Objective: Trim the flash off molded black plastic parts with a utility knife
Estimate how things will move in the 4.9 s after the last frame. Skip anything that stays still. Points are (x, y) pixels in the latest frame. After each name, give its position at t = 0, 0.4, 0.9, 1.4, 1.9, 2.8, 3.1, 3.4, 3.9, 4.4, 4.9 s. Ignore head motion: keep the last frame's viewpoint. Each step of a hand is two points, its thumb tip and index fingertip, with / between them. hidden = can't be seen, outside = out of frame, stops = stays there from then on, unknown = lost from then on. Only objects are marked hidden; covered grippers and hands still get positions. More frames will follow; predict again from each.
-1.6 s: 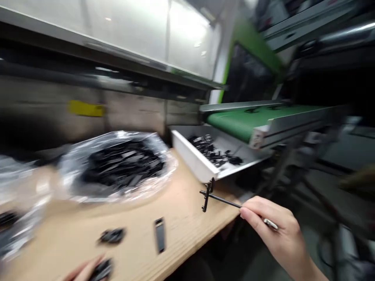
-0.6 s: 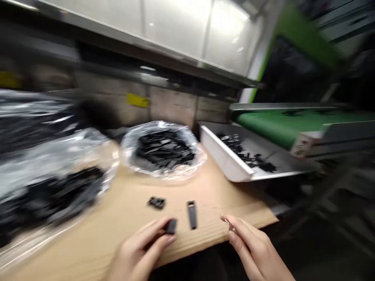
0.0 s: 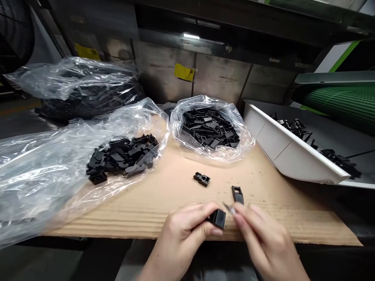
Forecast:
utility knife: (231, 210) (234, 213) (241, 214) (249, 216) (246, 224) (259, 216) (238, 215) (233, 217) (229, 219) (226, 224) (242, 264)
chunky black plastic clip: (217, 219) (218, 215) (218, 208) (225, 222) (223, 222) (212, 211) (213, 210) (214, 217) (214, 216) (212, 218) (212, 220)
left hand: (216, 223)/(227, 220) (210, 219)/(224, 206) (215, 214)/(225, 204) (218, 225)/(234, 214) (227, 231)/(237, 223) (218, 220)/(219, 203) (217, 213)/(213, 201) (222, 224)/(225, 216) (220, 219)/(222, 212) (218, 222)/(221, 215) (218, 225)/(219, 215)
right hand: (242, 220)/(229, 209) (241, 219)/(232, 222) (232, 233)/(230, 250) (240, 215)/(236, 224) (230, 224)/(230, 223) (247, 221)/(238, 202) (241, 226)/(233, 214) (238, 230)/(230, 221) (232, 230)/(223, 224) (230, 233)/(219, 228) (238, 276)/(223, 270)

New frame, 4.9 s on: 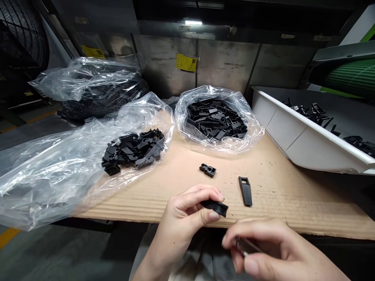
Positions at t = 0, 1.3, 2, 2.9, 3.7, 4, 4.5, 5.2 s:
utility knife: (245, 248) (240, 197) (231, 212) (227, 214) (263, 206) (275, 225) (242, 215) (242, 209)
chunky black plastic clip: (216, 207) (215, 202) (218, 203) (218, 203) (123, 134) hidden hidden hidden
chunky black plastic clip: (207, 170) (207, 170) (207, 170) (207, 170) (207, 170) (212, 173) (231, 204) (230, 208)
left hand: (221, 212)/(222, 203) (218, 203)/(226, 199) (218, 200)/(229, 205) (218, 204)/(229, 202) (151, 155)/(152, 142) (212, 176)/(221, 175) (229, 209)/(242, 204) (228, 216)/(242, 209)
right hand: (241, 259)/(226, 253) (238, 208)/(234, 194) (234, 219)/(226, 219) (230, 215)/(218, 218) (256, 215)/(249, 200) (267, 211)/(255, 194) (248, 221)/(234, 217) (249, 209)/(242, 221)

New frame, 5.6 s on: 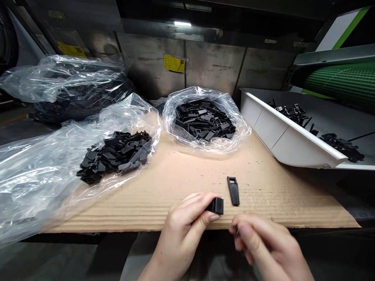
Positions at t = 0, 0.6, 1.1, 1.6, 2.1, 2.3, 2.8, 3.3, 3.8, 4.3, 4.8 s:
utility knife: (237, 231) (248, 214) (238, 217) (222, 210) (224, 214) (223, 217) (234, 213) (226, 215) (251, 221) (266, 228) (272, 226)
chunky black plastic clip: (216, 206) (221, 216) (211, 206) (209, 208) (211, 211) (212, 213) (212, 210) (212, 210) (212, 212) (213, 210) (96, 141)
left hand: (215, 210)/(224, 201) (220, 218)/(230, 209) (211, 207)/(212, 188) (211, 211)/(222, 203) (211, 215)/(224, 209) (212, 216)/(225, 212) (212, 210)/(222, 204) (214, 214)/(222, 211) (214, 214)/(224, 206) (214, 214)/(226, 206) (122, 145)/(120, 128)
right hand: (233, 226)/(228, 242) (240, 207)/(232, 201) (241, 224)/(231, 214) (228, 220)/(218, 218) (227, 222)/(222, 233) (226, 223)/(222, 239) (239, 225)/(224, 206) (230, 223)/(220, 221) (235, 222)/(228, 209) (236, 216)/(236, 228) (255, 214)/(246, 203)

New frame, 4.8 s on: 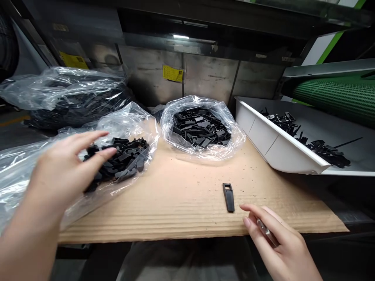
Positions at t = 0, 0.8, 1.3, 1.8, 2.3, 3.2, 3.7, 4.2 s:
utility knife: (265, 231) (230, 206) (220, 203) (240, 204) (222, 217) (272, 206) (250, 224) (232, 212)
chunky black plastic clip: (94, 149) (78, 156) stops
flat black lever with square hole: (229, 197) (208, 202) (207, 201) (200, 199) (192, 205) (195, 207) (216, 209) (201, 201)
left hand: (120, 153)/(119, 137) (203, 203)/(208, 202) (202, 205)/(210, 207) (198, 200)/(207, 200) (189, 201)/(194, 204) (193, 202)/(197, 214) (213, 210)/(211, 199) (205, 203)/(210, 200)
right hand: (249, 219)/(241, 209) (235, 212)/(225, 202) (223, 205)/(222, 218) (235, 209)/(224, 195) (232, 229)/(217, 213) (224, 218)/(211, 208) (226, 217)/(223, 222) (230, 228)/(221, 206)

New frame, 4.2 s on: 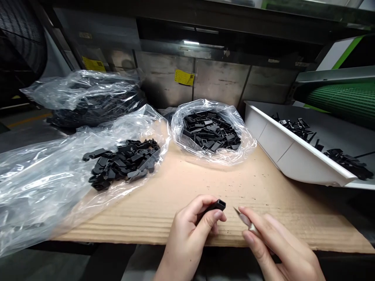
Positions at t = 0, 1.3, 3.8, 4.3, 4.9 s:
utility knife: (248, 222) (240, 210) outside outside (252, 167)
flat black lever with square hole: (214, 208) (226, 217) hidden hidden hidden
black plastic sprue: hidden hidden hidden outside (232, 183)
left hand: (219, 210)/(224, 208) (227, 216)/(235, 224) unknown
right hand: (246, 239)/(237, 215) (247, 222)/(236, 217) (374, 55)/outside outside (224, 171)/(228, 182)

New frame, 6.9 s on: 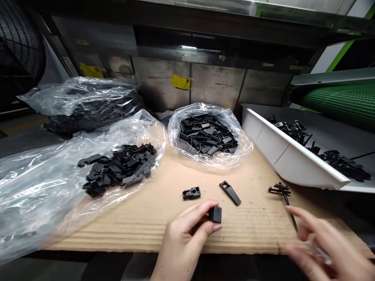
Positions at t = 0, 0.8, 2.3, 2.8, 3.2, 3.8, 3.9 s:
utility knife: (318, 253) (230, 232) (254, 255) (236, 230) (230, 228) (232, 233) (232, 235)
chunky black plastic clip: (214, 215) (215, 223) (216, 234) (212, 223) (214, 227) (216, 231) (216, 231)
left hand: (214, 223)/(220, 206) (215, 231)/(225, 226) (218, 242)/(223, 229) (215, 231)/(219, 214) (212, 234)/(223, 220) (213, 237)/(226, 226) (213, 238)/(227, 227)
right hand: (271, 247)/(268, 205) (238, 236)/(228, 232) (230, 211)/(229, 219) (241, 240)/(233, 231) (234, 234)/(225, 238) (236, 239)/(234, 254) (237, 242)/(234, 260)

